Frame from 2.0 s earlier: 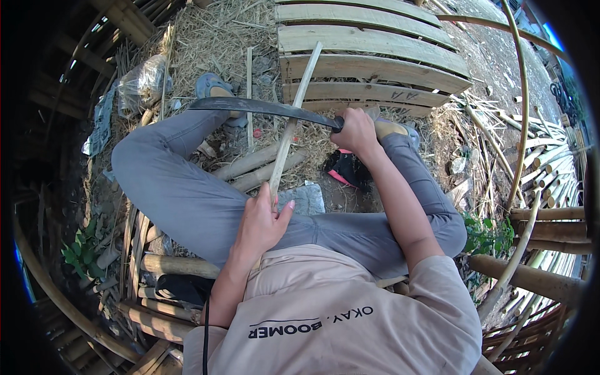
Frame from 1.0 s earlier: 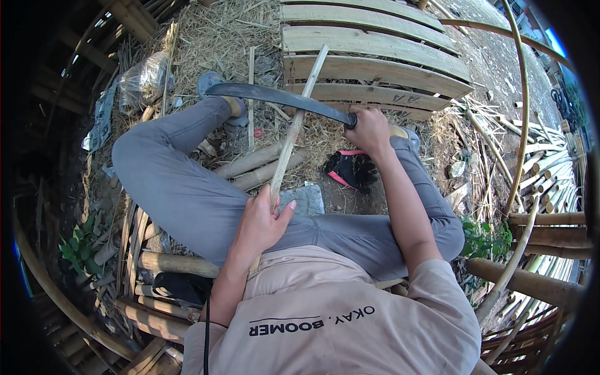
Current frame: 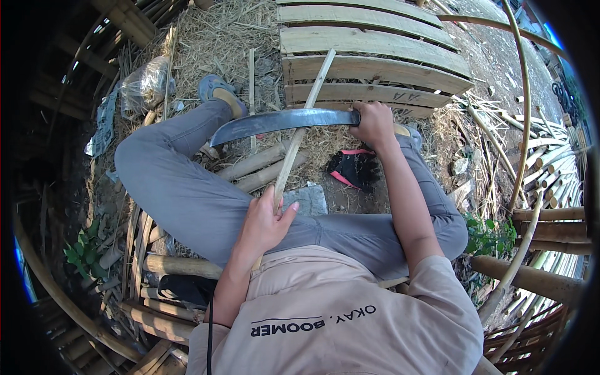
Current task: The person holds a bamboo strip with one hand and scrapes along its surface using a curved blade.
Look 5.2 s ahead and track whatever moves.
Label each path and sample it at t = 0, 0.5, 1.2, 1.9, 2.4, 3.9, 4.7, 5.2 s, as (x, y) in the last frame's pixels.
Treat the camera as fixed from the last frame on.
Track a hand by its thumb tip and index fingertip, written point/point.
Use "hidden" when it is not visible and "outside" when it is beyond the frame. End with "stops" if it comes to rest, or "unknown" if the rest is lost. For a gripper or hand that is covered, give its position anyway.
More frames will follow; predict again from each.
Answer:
pale bamboo strip: (292, 148) (297, 148) (296, 140) (301, 137) (303, 149) (297, 138) (295, 137) (300, 141)
curved steel machete: (292, 118) (299, 95) (295, 106) (308, 76) (290, 102) (303, 77) (304, 72) (329, 64)
left hand: (296, 205)/(280, 204) (296, 207)/(280, 207) (292, 213)/(277, 213) (296, 214)/(279, 214) (298, 213)/(282, 214) (290, 212)/(277, 217) (291, 215)/(275, 219) (295, 218)/(278, 217)
right hand: (355, 124)/(357, 113) (361, 119)/(363, 107) (365, 114)/(366, 104) (373, 113)/(375, 102) (362, 124)/(365, 113) (375, 113)/(378, 107) (379, 103)/(380, 95) (378, 107)/(380, 104)

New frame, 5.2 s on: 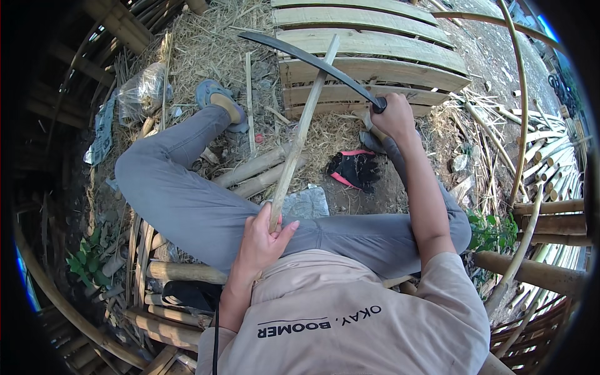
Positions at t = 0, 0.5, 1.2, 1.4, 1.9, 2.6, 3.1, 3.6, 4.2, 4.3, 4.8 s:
pale bamboo strip: (297, 145) (300, 146) (297, 147) (291, 146) (297, 147) (291, 134) (298, 140) (310, 137) (299, 153) (297, 147) (291, 152)
curved steel machete: (323, 66) (306, 85) (312, 76) (310, 62) (320, 66) (378, 35) (331, 52) (364, 35) (327, 81) (310, 97) (289, 120)
left hand: (296, 222)/(279, 222) (297, 224)/(280, 224) (296, 225)/(278, 225) (295, 223)/(277, 224) (297, 227)/(279, 226) (293, 222)/(276, 222) (297, 227)/(279, 225) (301, 232)/(283, 229) (299, 215)/(286, 215) (297, 213)/(284, 213) (297, 208)/(284, 210)
right hand: (374, 107)/(376, 103) (378, 107)/(379, 96) (384, 97)/(385, 85) (384, 99)/(384, 85) (392, 89)/(395, 80) (404, 93)/(413, 94) (399, 90)/(400, 81) (408, 88)/(412, 88) (364, 134)/(379, 139) (354, 142)/(370, 145) (337, 160)/(355, 156)

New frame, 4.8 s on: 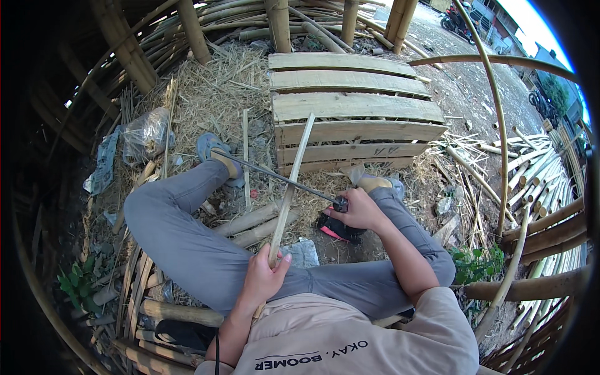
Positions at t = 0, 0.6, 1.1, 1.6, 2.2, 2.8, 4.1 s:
curved steel machete: (283, 179) (283, 183) (283, 183) (323, 148) (288, 173) (317, 149) (311, 146)
right hand: (326, 214)/(342, 210) (328, 207)/(344, 207) (342, 206)/(342, 198) (361, 187)/(365, 184) (346, 196)/(347, 189) (365, 182)/(368, 176) (359, 178)/(364, 172)

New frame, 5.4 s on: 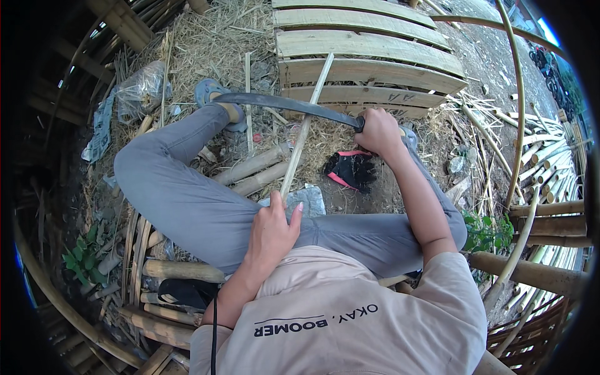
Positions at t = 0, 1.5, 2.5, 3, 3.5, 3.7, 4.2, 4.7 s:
pale bamboo strip: (297, 152) (298, 149) (297, 150) (296, 145) (303, 138) (304, 136) stops
curved steel machete: (296, 105) (318, 77) (325, 71) (326, 60) (332, 55) (336, 51) (348, 41) (326, 67)
left hand: (300, 206)/(282, 205) (300, 207)/(282, 203) (298, 205)/(283, 206) (298, 213)/(280, 213) (300, 217)/(281, 216) (300, 220)/(281, 218) stops
right hand: (360, 132)/(365, 123) (378, 106)/(381, 101) (378, 102)/(382, 96) (381, 100)/(384, 96) (395, 101)/(398, 96) (401, 93)/(404, 88) (409, 88)/(414, 85) (405, 95)/(406, 87)

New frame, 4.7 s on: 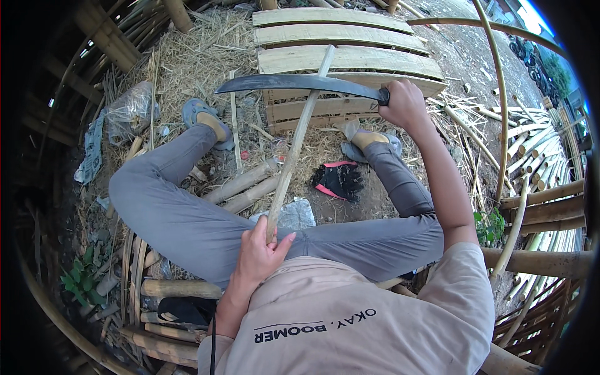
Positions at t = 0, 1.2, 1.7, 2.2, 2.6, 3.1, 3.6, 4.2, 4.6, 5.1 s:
pale bamboo strip: (294, 150) (275, 152) (288, 172) (280, 189) stops
curved steel machete: (309, 82) (385, 45) (299, 122) (293, 145) (290, 144) (290, 146) (282, 146) (284, 146) (281, 150) (302, 123)
left hand: (293, 236)/(273, 235) (285, 227)/(269, 228) (291, 226)/(276, 224) (290, 221)/(275, 225) (291, 217)/(277, 220) (294, 220)/(276, 221) stops
right hand: (386, 104)/(387, 95) (392, 94)/(402, 101) (343, 165)/(352, 164) (339, 175)/(350, 169) (330, 179)/(346, 173) (331, 177)/(345, 173) (339, 165)/(344, 156) (338, 170)/(345, 163) (344, 160)/(347, 149) (357, 148)/(360, 141)

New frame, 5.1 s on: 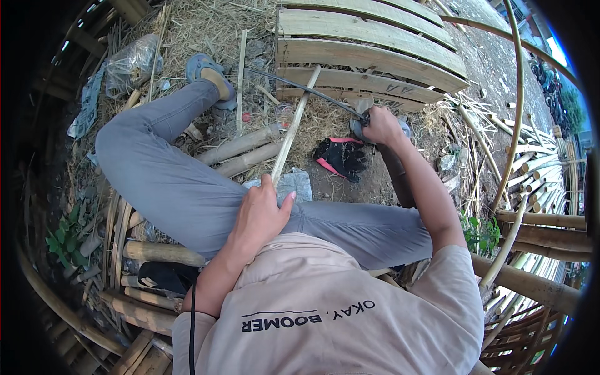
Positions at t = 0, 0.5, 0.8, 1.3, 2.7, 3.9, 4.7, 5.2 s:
pale bamboo strip: (283, 155) (285, 155) (285, 154) (287, 153) (277, 140) (278, 142) stops
curved steel machete: (313, 92) (294, 96) (298, 90) (311, 84) (298, 97) (275, 103) (283, 96) (287, 91)
left hand: (292, 195)/(270, 188) (291, 196)/(270, 190) (292, 196)/(270, 189) (294, 196)/(272, 189) (284, 201)/(266, 204) (290, 200)/(269, 195) stops
right hand: (367, 126)/(371, 121) (352, 127)/(356, 119) (359, 123)/(363, 116) (366, 112)/(369, 105) (366, 132)/(365, 123) (349, 122)/(346, 112) (360, 118)/(359, 107) (363, 121)/(365, 110)

